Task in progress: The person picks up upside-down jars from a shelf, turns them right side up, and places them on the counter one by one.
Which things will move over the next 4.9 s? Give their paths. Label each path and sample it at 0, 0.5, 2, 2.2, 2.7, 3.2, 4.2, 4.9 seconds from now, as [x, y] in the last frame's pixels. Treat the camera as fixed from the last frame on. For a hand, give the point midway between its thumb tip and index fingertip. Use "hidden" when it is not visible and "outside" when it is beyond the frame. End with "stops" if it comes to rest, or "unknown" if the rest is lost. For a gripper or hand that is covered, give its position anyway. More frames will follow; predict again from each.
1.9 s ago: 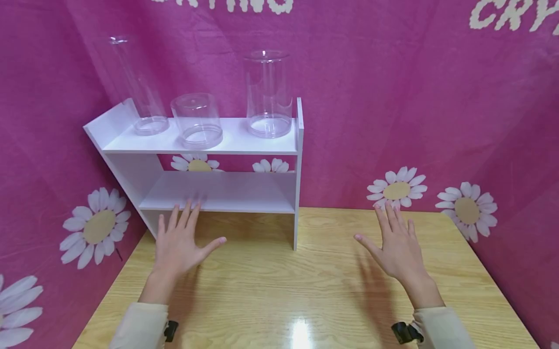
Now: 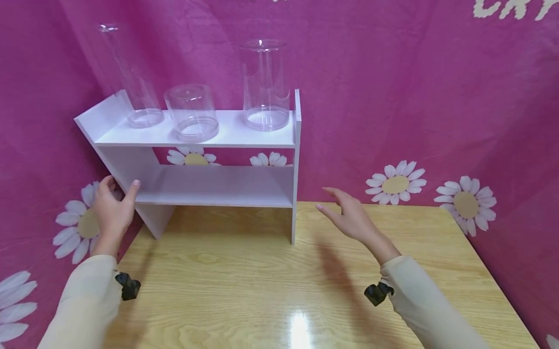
white two-tier shelf: [211, 169] [211, 169] [240, 173] [245, 174] [259, 174] [277, 173] [297, 171] [299, 169]
large wide clear plastic jar: [265, 85] [265, 85] [305, 89] [311, 88] [327, 89] [348, 88] [371, 89] [371, 87]
short clear plastic jar: [192, 113] [192, 113] [233, 119] [238, 119] [255, 119] [274, 117] [297, 116] [299, 114]
tall narrow clear plastic jar: [128, 78] [128, 78] [162, 82] [167, 81] [184, 81] [206, 79] [229, 77] [231, 77]
left hand: [134, 178] [128, 173] [157, 187] [162, 188] [175, 187] [191, 182] [212, 178] [214, 176]
right hand: [322, 196] [304, 177] [337, 180] [342, 180] [356, 183] [371, 183] [390, 184] [390, 181]

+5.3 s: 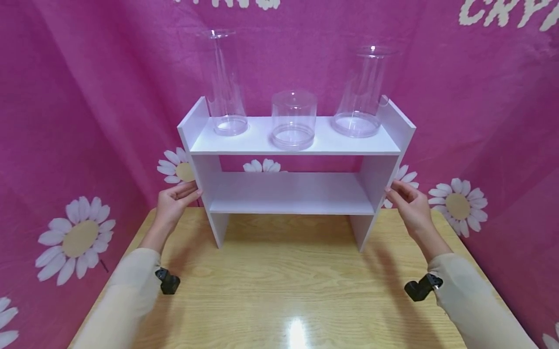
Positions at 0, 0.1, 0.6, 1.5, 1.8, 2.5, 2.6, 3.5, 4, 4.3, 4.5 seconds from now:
large wide clear plastic jar: [364, 92] [364, 92] [364, 92] [364, 92] [364, 92] [364, 92] [366, 91] [368, 96] [376, 101] [380, 106] [384, 115]
right hand: [385, 185] [385, 186] [387, 186] [408, 116] [399, 92] [383, 59] [383, 57] [380, 61] [392, 66] [397, 72] [399, 80]

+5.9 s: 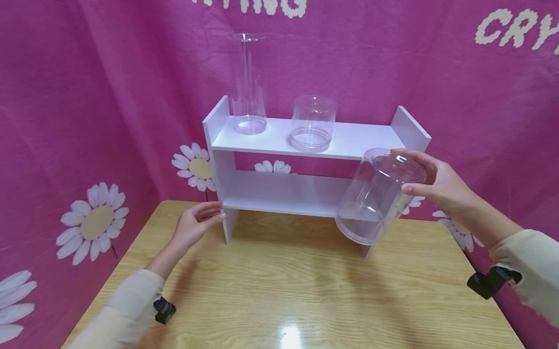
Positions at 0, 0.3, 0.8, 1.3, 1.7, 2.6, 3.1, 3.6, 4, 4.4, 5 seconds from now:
large wide clear plastic jar: [378, 196] [365, 216] [349, 250] [336, 261] [323, 264] [314, 261] [312, 253] [308, 253] [300, 260] stops
left hand: [229, 208] [245, 216] [272, 234] [292, 251] [301, 258] [304, 268] [296, 256] stops
right hand: [393, 170] [376, 191] [355, 221] [342, 235] [333, 236] [332, 237] [337, 235] [327, 239] [311, 253] [308, 259] [315, 260]

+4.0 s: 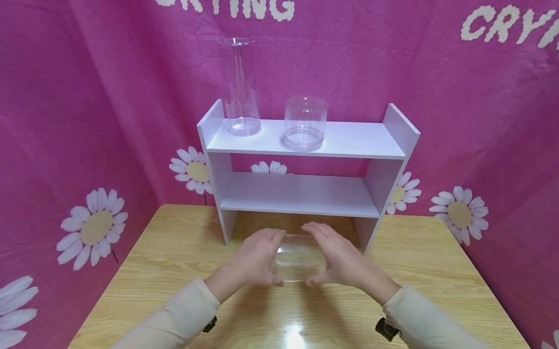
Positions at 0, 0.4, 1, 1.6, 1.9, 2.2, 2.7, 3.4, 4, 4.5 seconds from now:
large wide clear plastic jar: [297, 258] [296, 260] [299, 260] [323, 257] [334, 256] [340, 261] [351, 265] [362, 262] stops
left hand: [288, 253] [289, 256] [292, 254] [249, 213] [227, 194] [220, 185] [220, 181] [218, 179] [218, 180] [219, 184]
right hand: [307, 250] [305, 257] [312, 258] [335, 259] [344, 259] [348, 261] [355, 269] [365, 269] [372, 257] [380, 229]

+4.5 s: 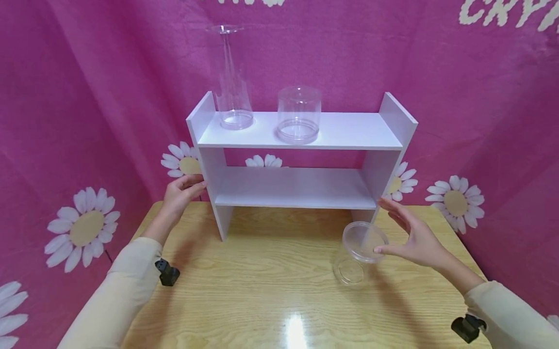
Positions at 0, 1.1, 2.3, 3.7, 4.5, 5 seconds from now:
short clear plastic jar: [299, 115] [299, 115] [299, 115] [295, 132] [299, 196] [291, 214]
left hand: [212, 180] [213, 179] [212, 176] [204, 184] [228, 199] [254, 209]
right hand: [377, 222] [345, 143] [302, 104] [300, 117] [300, 182] [294, 198]

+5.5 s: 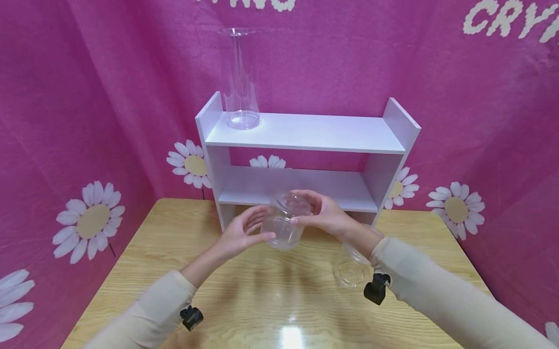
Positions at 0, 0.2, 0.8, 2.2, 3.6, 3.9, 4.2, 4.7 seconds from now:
short clear plastic jar: [286, 220] [284, 222] [282, 227] [280, 236] [299, 264] [302, 263] [304, 262] [310, 264]
left hand: [276, 218] [279, 220] [283, 227] [281, 232] [215, 171] stops
right hand: [294, 205] [294, 207] [295, 214] [289, 236] [308, 264] [310, 265] stops

